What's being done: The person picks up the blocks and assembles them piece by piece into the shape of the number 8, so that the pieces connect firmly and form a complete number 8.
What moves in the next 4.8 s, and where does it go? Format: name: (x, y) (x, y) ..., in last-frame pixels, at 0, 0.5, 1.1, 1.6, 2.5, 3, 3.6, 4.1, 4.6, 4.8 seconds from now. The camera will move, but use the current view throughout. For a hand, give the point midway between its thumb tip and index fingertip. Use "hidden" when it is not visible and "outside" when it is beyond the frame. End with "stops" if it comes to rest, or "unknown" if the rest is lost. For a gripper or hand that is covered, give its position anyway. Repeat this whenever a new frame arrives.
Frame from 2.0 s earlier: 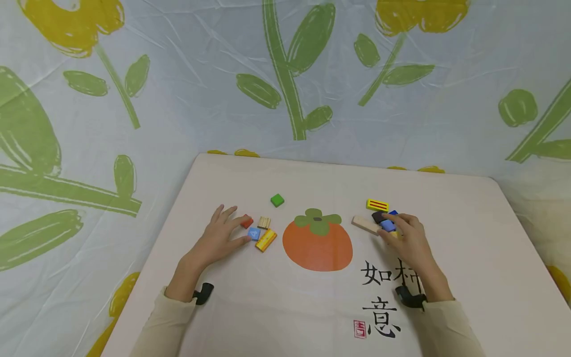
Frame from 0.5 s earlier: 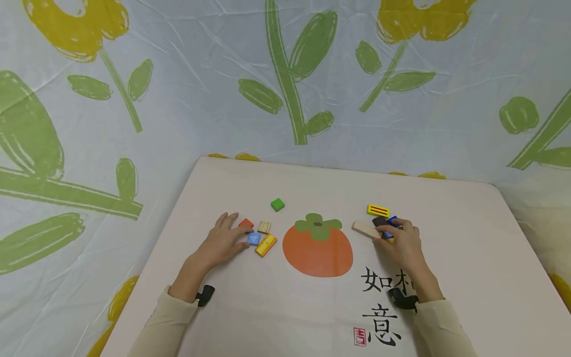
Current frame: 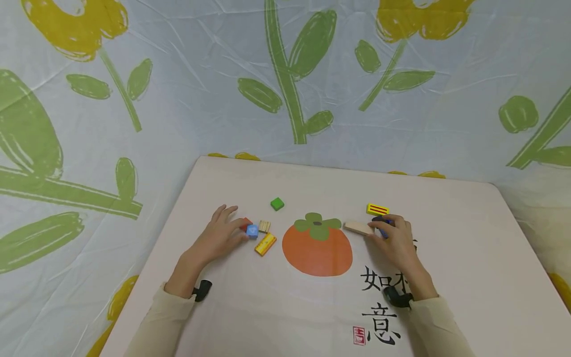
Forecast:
light blue patterned square block: (252, 231) (276, 216) (297, 209) (304, 212) stops
long plain wooden block: (357, 228) (341, 224) (324, 225) stops
left hand: (248, 232) (272, 219) (295, 211) (302, 214) (305, 216) (304, 216) (298, 211) (254, 214) (243, 221) (243, 222)
right hand: (373, 232) (353, 229) (334, 228) stops

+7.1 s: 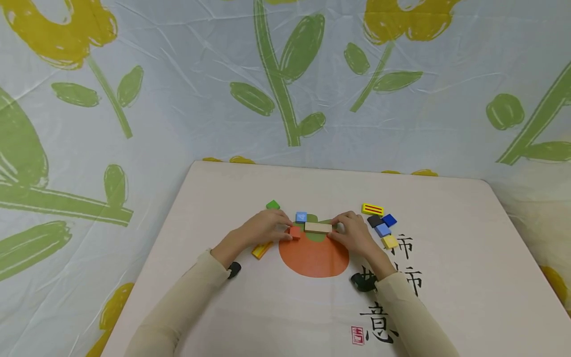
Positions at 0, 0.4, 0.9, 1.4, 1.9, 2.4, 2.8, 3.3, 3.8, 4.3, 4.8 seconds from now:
right hand: (331, 231) (332, 231) (331, 230) (331, 231) (331, 230) (331, 231) (340, 227) (371, 228) (399, 235) (397, 242) (395, 242)

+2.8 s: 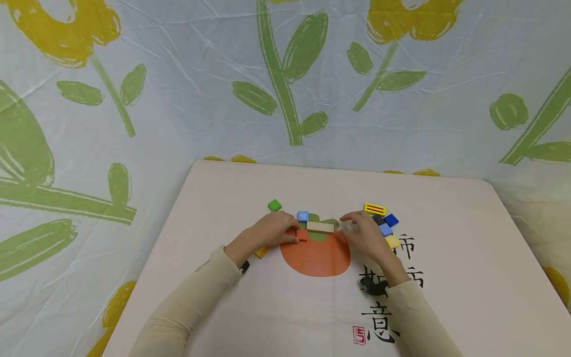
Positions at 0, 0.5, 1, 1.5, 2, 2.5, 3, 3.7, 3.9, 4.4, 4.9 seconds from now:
pale yellow square block: (393, 241) (393, 241) (393, 241) (391, 242) (389, 244) (388, 243) (368, 228) (340, 218) stops
right hand: (341, 228) (373, 228) (401, 236) (399, 243) (396, 243) (394, 246) (375, 232) (345, 220) stops

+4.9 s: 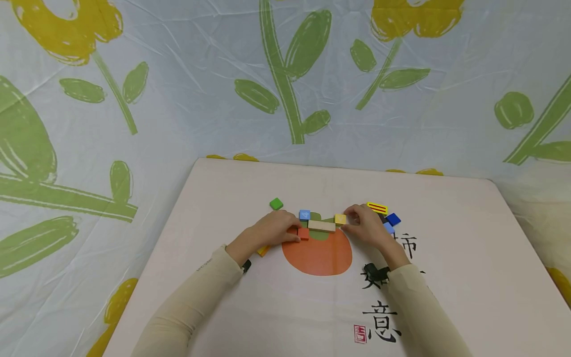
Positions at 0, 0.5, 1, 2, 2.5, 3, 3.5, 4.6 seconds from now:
periwinkle blue square block: (389, 228) (389, 228) (389, 228) (389, 228) (387, 229) (388, 229) (380, 232) (344, 237)
right hand: (345, 222) (348, 219) (361, 218) (394, 230) (391, 236) (393, 237) (386, 236) (350, 239)

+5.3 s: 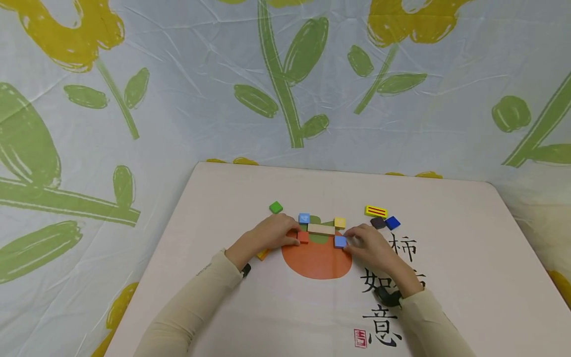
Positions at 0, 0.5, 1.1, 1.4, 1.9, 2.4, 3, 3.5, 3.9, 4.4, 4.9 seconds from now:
striped wooden square block: hidden hidden hidden hidden hidden (263, 230) (264, 231) (264, 227) (278, 233) (295, 248) (298, 251)
left hand: (301, 242) (301, 242) (301, 241) (301, 239) (277, 225) (261, 230) (261, 232) (262, 230) (275, 238) (292, 253) (295, 256)

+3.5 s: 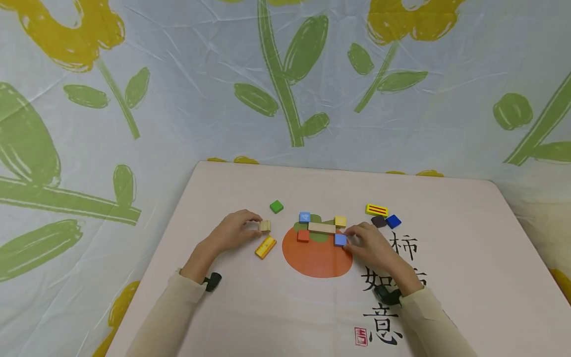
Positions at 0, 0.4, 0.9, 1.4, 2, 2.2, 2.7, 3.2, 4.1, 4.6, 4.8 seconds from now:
striped wooden square block: (265, 226) (278, 232) (296, 247) (298, 250) stops
left hand: (263, 229) (276, 238) (292, 252) (295, 255) (298, 255) (299, 254) (298, 255) (299, 256) (299, 255) stops
right hand: (347, 242) (347, 243) (347, 243) (347, 244) (347, 244) (347, 244) (348, 244) (353, 240) (394, 222) (400, 225) (400, 226)

